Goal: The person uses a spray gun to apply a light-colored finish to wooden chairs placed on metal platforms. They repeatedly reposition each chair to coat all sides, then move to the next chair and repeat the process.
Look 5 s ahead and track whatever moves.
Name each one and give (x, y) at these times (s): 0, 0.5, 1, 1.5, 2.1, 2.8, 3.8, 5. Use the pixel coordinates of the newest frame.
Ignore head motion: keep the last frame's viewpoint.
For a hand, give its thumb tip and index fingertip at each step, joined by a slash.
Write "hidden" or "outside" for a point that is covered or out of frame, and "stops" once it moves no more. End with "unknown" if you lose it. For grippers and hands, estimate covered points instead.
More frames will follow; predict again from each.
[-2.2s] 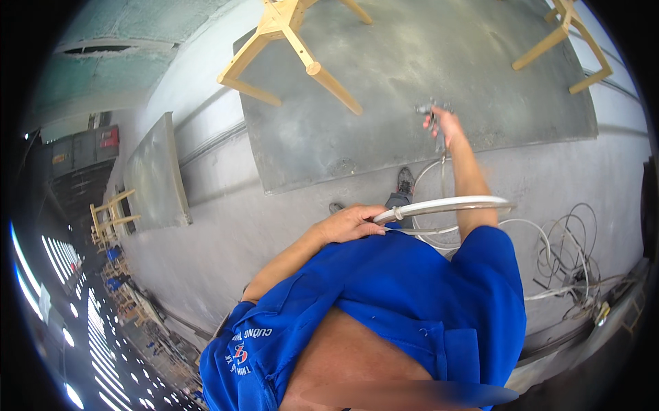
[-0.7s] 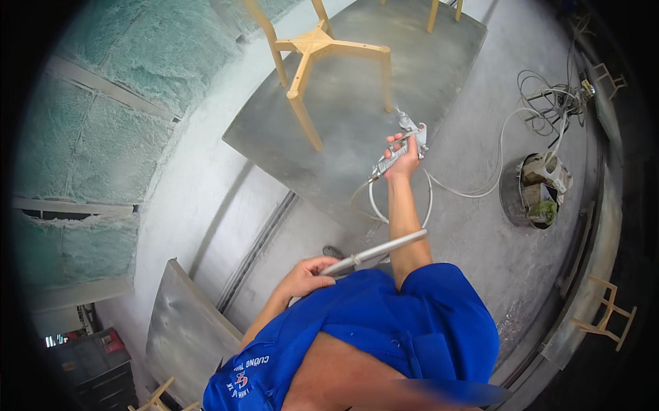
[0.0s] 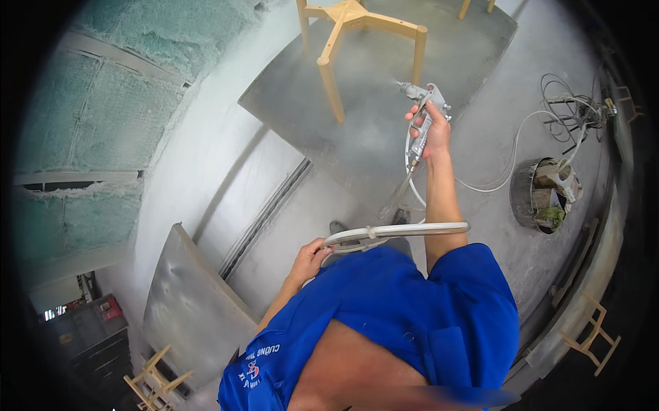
silver spray gun: (427, 108) (394, 140) (333, 141) (365, 76) (302, 26) (299, 64) outside outside
white spray hose: (396, 230) (392, 213) (389, 211) (421, 218) (481, 204) (385, 134) (549, 143) (496, 59)
left hand: (330, 250)/(334, 246) (332, 266)/(335, 263) (312, 253)/(313, 247) (343, 240)/(346, 232) (370, 237)/(374, 229) (325, 222)/(329, 212) (458, 188)/(459, 179) (498, 130)/(489, 119)
right hand: (425, 101)/(416, 100) (388, 136)/(388, 132) (339, 157)/(325, 133) (364, 89)/(359, 58) (316, 41)/(306, 35) (303, 72)/(289, 59) outside outside

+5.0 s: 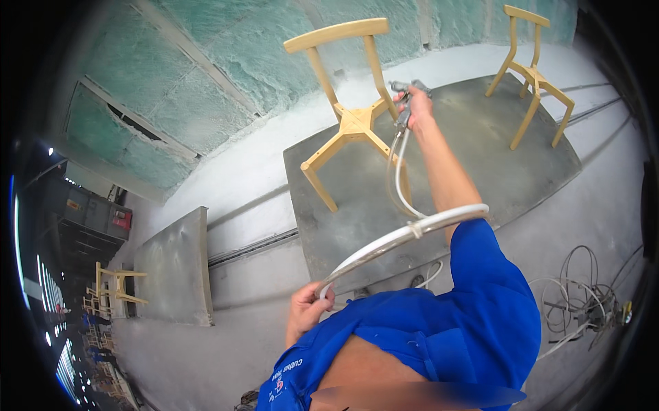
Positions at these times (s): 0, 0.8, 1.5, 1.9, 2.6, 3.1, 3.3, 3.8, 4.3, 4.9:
silver spray gun: (408, 98) outside (304, 40) (409, 109) (453, 159) (449, 216) (428, 228) (379, 203) (369, 235) (382, 275)
white spray hose: (412, 230) (332, 173) (342, 251) (386, 274) (428, 280) (401, 282) (394, 280) (335, 291) (328, 302) (334, 317)
left hand: (328, 295)/(331, 283) (322, 282)/(324, 280) (317, 290)/(319, 289) (328, 292)/(330, 292) (361, 315)/(364, 313) (347, 327)/(347, 321) (331, 326)/(332, 321) (290, 333)/(291, 329) (274, 334)/(279, 325) (280, 346)/(285, 339)
right hand: (408, 87)/(402, 89) outside (282, 32)/(291, 32) (404, 95)/(403, 95) (453, 154)/(451, 153) (450, 207)/(448, 207) (432, 220)/(427, 220) (387, 200)/(381, 197) (363, 233)/(378, 227) (384, 267)/(388, 266)

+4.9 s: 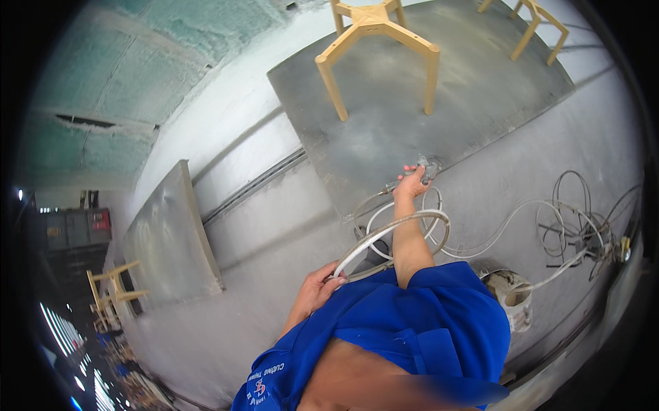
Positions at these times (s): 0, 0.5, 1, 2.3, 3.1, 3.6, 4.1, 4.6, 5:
silver spray gun: (420, 174) (368, 135) (141, 103) hidden hidden hidden (45, 235) (142, 237) (147, 248)
white spray hose: (389, 227) (414, 268) (286, 357) (161, 375) (164, 390) (167, 392) (160, 324) (166, 285) (167, 297)
left hand: (342, 280)/(345, 270) (361, 301)/(361, 286) (259, 361)/(246, 351) (189, 351)/(173, 346) (175, 359)/(164, 356) (172, 364)/(163, 361) (179, 329)/(171, 319) (176, 316)/(173, 311) (172, 324)/(170, 319)
right hand: (422, 164)/(424, 164) (362, 138)/(365, 117) (124, 119)/(133, 95) unknown

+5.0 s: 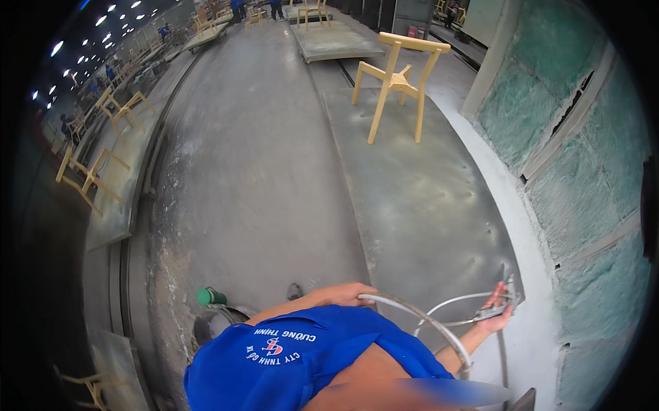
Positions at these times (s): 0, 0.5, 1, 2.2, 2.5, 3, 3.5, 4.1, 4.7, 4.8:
silver spray gun: (501, 301) (477, 281) (439, 274) (368, 151) (367, 167) (369, 161) (393, 240) (388, 248) (442, 207) (452, 208)
white spray hose: (427, 320) (324, 304) (322, 244) (324, 163) (314, 184) (341, 204) (373, 295) (401, 266) (394, 253) (395, 248)
light wooden chair frame: (396, 80) (396, 80) (396, 80) (399, 81) (405, 82) (425, 94) (464, 150) (465, 212) (516, 157) (520, 155)
left hand: (371, 303)/(379, 298) (312, 232)/(316, 234) (332, 195)/(334, 198) (436, 76)/(431, 69) (440, 79)/(441, 69) (445, 128)/(455, 130) (482, 209)/(489, 205) (406, 203)/(406, 195) (458, 164)/(461, 152) (466, 158)/(469, 146)
right hand: (511, 304)/(507, 289) (486, 294)/(487, 266) (445, 284)/(455, 268) (362, 140)/(378, 162) (365, 159)/(378, 175) (366, 153)/(377, 165) (396, 231)/(402, 238) (382, 243)/(396, 250) (438, 201)/(451, 207) (450, 202)/(461, 211)

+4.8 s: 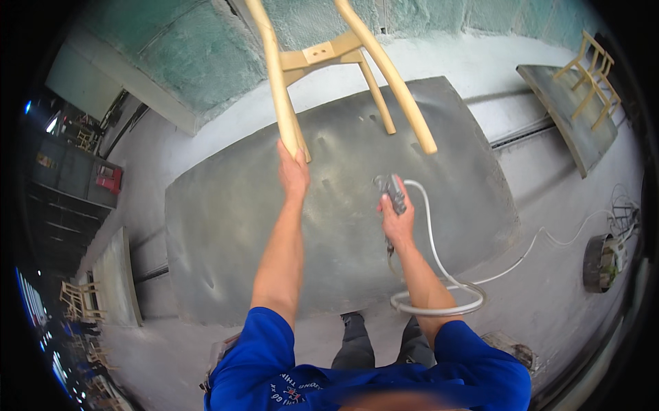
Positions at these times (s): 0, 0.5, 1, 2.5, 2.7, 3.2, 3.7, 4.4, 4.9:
silver spray gun: (391, 193) (390, 121) (357, 117) (382, 148) (358, 133) (385, 147) (448, 8) outside (222, 17)
white spray hose: (458, 293) (416, 233) (423, 227) (397, 250) (404, 239) (437, 250) (498, 177) (432, 144) (384, 117)
light wooden chair frame: (319, 54) (328, 56) (326, 59) (335, 57) (335, 57) (329, 48) (335, 41) (307, 49) (297, 61)
left hand: (300, 150)/(278, 141) (279, 103)/(264, 100) (275, 93)/(271, 98) (274, 102)/(263, 100) (273, 101)/(262, 99) (275, 107)/(264, 103) (289, 149)/(272, 137) (303, 131)/(286, 121) (326, 133)/(307, 122)
right hand: (383, 196)/(394, 177) (381, 120)/(395, 110) (350, 122)/(361, 100) (375, 145)/(389, 137) (352, 135)/(363, 120) (377, 155)/(392, 133) (438, 5)/outside (306, 5)/outside (215, 30)/(212, 7)

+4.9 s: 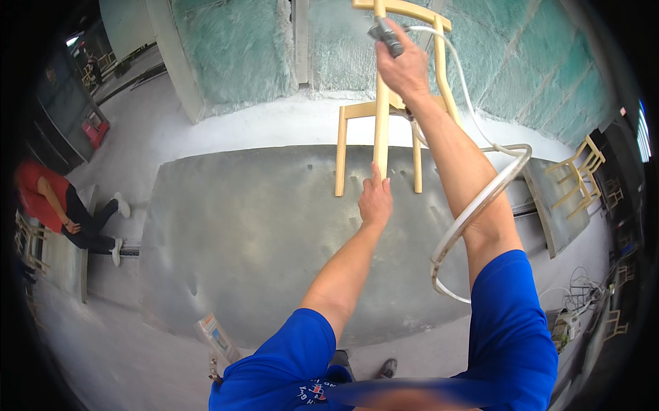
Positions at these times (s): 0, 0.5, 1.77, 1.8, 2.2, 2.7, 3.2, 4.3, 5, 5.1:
silver spray gun: (388, 37) (570, 233) (507, 207) (505, 205) (517, 185) (516, 181) (505, 194) (476, 320) (472, 325) (470, 326)
white spray hose: (484, 195) (528, 362) (520, 276) (520, 272) (536, 262) (541, 255) (536, 261) (456, 389) (410, 400) (401, 408)
light wooden chair frame: (389, 106) (419, 114) (456, 175) stops
left hand: (387, 180)/(371, 163) (371, 201)/(352, 187) (495, 318)/(495, 318) (500, 320)/(499, 320) (515, 306)/(512, 304) (525, 299)/(522, 297) (528, 302)/(524, 299) (425, 407)/(430, 398) outside/(354, 404) outside/(357, 403)
right hand: (377, 44)/(383, 20) (564, 233)/(575, 215) (510, 199)/(503, 202) (508, 195)/(502, 198) (520, 178)/(513, 180) (518, 173)/(511, 177) (507, 186)/(501, 191) (485, 316)/(476, 312) (484, 322)/(476, 316) (481, 321)/(472, 315)

